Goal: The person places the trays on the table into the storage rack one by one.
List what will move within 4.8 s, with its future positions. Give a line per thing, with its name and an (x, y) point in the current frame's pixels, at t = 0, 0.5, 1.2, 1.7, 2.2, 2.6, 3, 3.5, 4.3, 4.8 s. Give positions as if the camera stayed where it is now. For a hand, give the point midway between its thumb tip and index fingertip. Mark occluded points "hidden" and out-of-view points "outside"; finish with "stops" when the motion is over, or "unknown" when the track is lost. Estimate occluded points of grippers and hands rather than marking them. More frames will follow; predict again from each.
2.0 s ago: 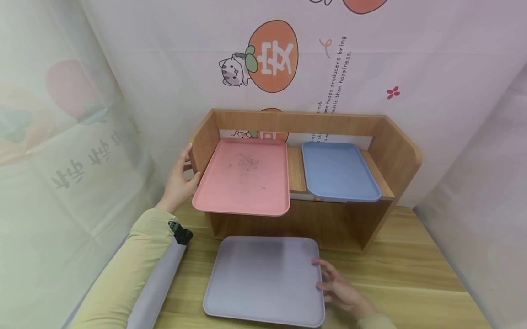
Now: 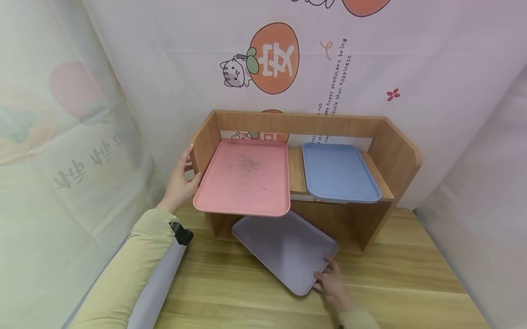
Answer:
purple plastic tray: (286, 249) (279, 246) (271, 245) (270, 244) (271, 244) (268, 246) (261, 247) (254, 246) (248, 241) (247, 236)
right hand: (326, 266) (314, 267) (297, 271) (321, 260) (319, 257) (317, 262) (303, 270) (294, 273) (285, 270) (283, 264)

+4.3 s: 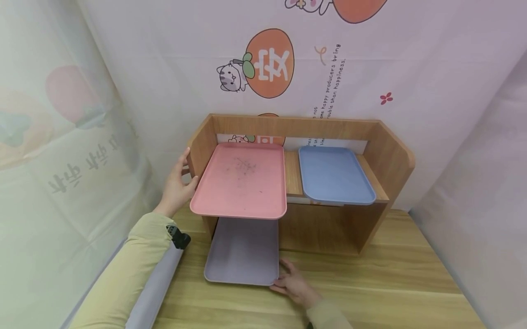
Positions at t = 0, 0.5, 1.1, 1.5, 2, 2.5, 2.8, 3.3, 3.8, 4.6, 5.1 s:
right hand: (283, 272) (280, 267) (281, 264) (281, 263) (292, 264) (342, 250) (386, 221) (421, 171) (411, 163) stops

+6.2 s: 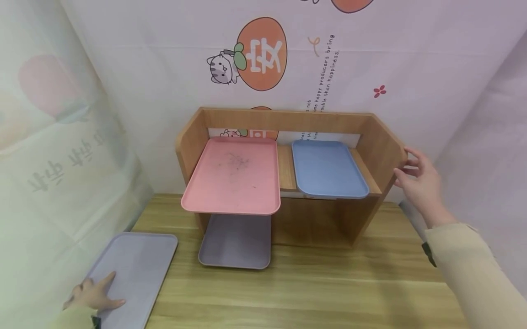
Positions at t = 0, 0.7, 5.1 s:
purple plastic tray: (128, 280) (143, 277) hidden
left hand: (124, 289) (141, 281) (125, 268)

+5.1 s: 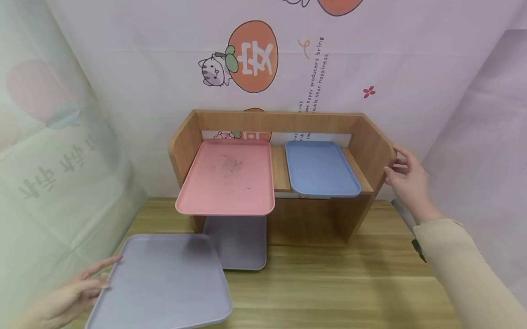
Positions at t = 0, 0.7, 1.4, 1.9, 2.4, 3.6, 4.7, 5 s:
purple plastic tray: (166, 280) (239, 278) (302, 268) (318, 271) (320, 267) (316, 252) (315, 244) (314, 243)
left hand: (118, 272) (201, 263) (267, 258) (286, 262) (289, 261) (283, 253) (283, 245) (283, 243)

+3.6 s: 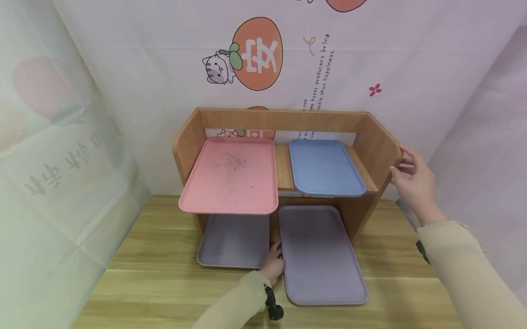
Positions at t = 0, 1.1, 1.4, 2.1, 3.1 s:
purple plastic tray: (319, 251) (318, 244) (318, 243) (318, 243) (315, 230)
left hand: (286, 252) (286, 245) (286, 242) (289, 263) (288, 259)

